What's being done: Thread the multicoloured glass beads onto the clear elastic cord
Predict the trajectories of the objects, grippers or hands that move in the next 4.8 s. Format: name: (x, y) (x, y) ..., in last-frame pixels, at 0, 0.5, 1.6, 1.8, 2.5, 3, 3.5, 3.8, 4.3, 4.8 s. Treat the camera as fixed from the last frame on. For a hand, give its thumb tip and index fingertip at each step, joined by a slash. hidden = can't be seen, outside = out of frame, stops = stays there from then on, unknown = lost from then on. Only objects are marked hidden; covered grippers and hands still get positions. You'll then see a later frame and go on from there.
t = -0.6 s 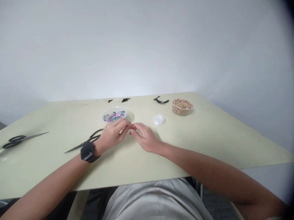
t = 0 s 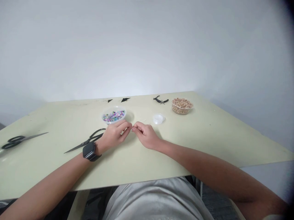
clear elastic cord: (132, 128) (129, 123) (131, 131) (121, 130) (131, 131) (134, 135) (136, 139) stops
left hand: (128, 128)/(131, 129) (116, 116)/(117, 117) (91, 104)/(91, 105) (113, 115)/(113, 115) (120, 120)/(120, 122) (132, 130)/(133, 130) (135, 130)/(130, 136) (133, 130)/(126, 136) (134, 129)/(129, 136) (136, 128)/(131, 137)
right hand: (133, 129)/(137, 134) (136, 129)/(142, 134) (140, 122)/(138, 121) (137, 124)/(135, 119) (134, 130)/(142, 135) (134, 131)/(139, 136) (132, 128)/(130, 133) (134, 125)/(133, 128) (134, 125)/(131, 125) (133, 127)/(128, 125)

